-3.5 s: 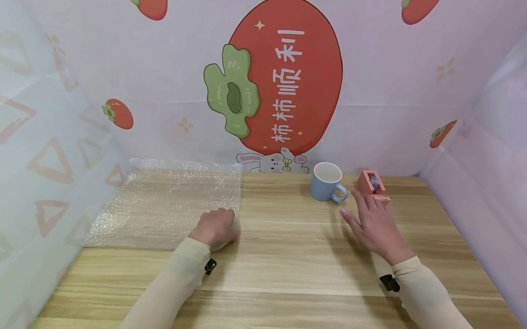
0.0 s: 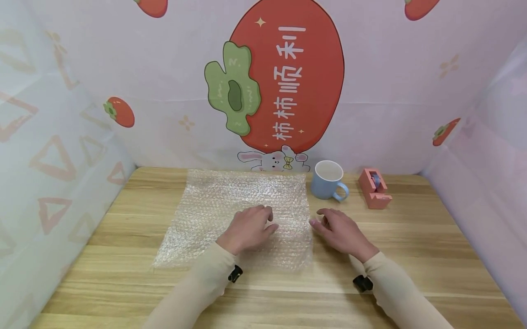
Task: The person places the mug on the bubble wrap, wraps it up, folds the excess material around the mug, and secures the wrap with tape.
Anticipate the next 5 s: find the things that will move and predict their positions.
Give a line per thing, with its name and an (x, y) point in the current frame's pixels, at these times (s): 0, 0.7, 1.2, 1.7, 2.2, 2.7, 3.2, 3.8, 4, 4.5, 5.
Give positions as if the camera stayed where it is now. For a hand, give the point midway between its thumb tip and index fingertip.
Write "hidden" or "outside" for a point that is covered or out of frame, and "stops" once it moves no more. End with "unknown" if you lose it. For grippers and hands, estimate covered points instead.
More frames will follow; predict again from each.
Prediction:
clear bubble wrap sheet: (240, 216) (243, 215) (252, 222) (256, 224) (265, 224) (274, 224) (278, 223) stops
left hand: (271, 225) (249, 216) (244, 213) (236, 214) (239, 214) (243, 214) (243, 217) stops
right hand: (311, 218) (304, 228) (314, 230) (317, 232) (325, 237) (336, 236) (340, 235) (339, 236) (338, 236) (338, 235) (342, 226)

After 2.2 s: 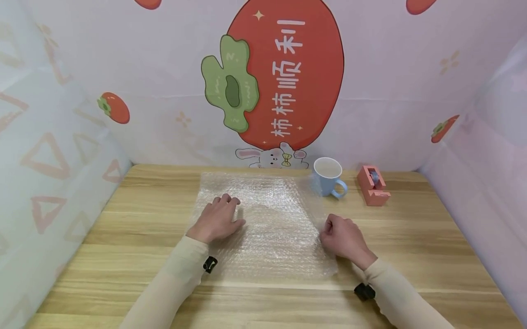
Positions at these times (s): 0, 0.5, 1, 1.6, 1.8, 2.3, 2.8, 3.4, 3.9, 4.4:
clear bubble wrap sheet: (263, 222) (273, 222) (277, 221) stops
right hand: (324, 235) (335, 234) (339, 232) (337, 234) (337, 233) (337, 232) (340, 224) (345, 197) (339, 186) (337, 186)

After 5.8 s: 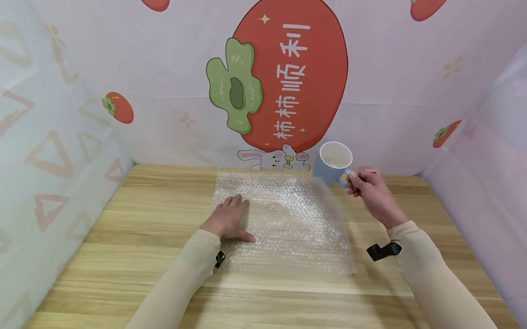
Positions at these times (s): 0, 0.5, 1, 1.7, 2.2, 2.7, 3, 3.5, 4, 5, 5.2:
clear bubble wrap sheet: (278, 223) (280, 217) (281, 215) (283, 212) (288, 214) stops
light blue mug: (333, 164) (325, 163) (306, 181) (291, 191) (289, 195) (291, 197) stops
right hand: (346, 179) (339, 179) (321, 195) (303, 204) (302, 207) (302, 210) (301, 212) (299, 212) (301, 208) (278, 193) (279, 194)

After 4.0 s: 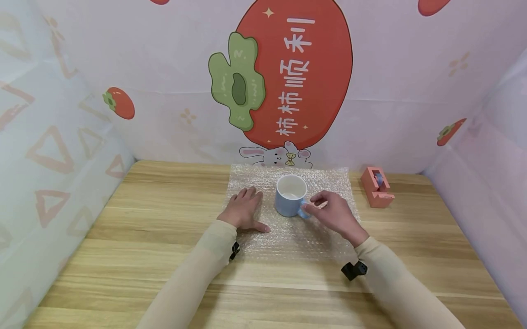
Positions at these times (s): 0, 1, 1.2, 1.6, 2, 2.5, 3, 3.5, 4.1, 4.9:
right hand: (303, 205) (281, 191) (281, 191) (281, 192) (280, 191) (280, 189) (280, 189) (284, 189) (310, 196) (332, 240)

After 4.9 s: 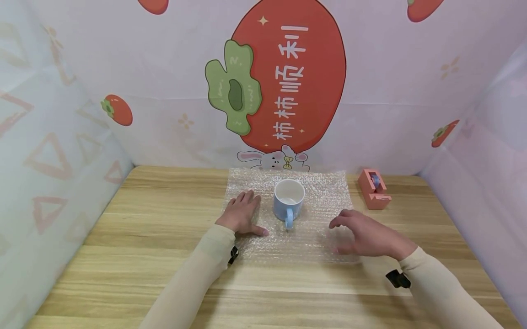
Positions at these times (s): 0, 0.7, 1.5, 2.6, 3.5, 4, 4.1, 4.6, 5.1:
clear bubble wrap sheet: (289, 215) (289, 215) (279, 213) (276, 212) stops
right hand: (329, 242) (348, 252) (318, 196) (288, 182) (277, 179) (276, 180) (276, 180) (277, 184) (277, 184)

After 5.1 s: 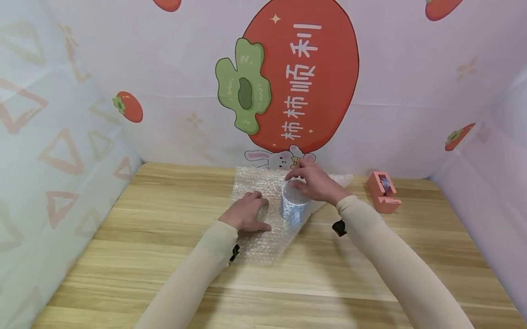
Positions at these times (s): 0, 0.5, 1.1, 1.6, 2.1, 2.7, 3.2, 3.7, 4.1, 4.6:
left hand: (266, 217) (266, 217) (266, 216) (266, 218) (265, 220) (239, 176) (244, 176) (256, 166) (267, 166) (278, 172)
right hand: (285, 185) (288, 194) (288, 197) (289, 199) (290, 205) stops

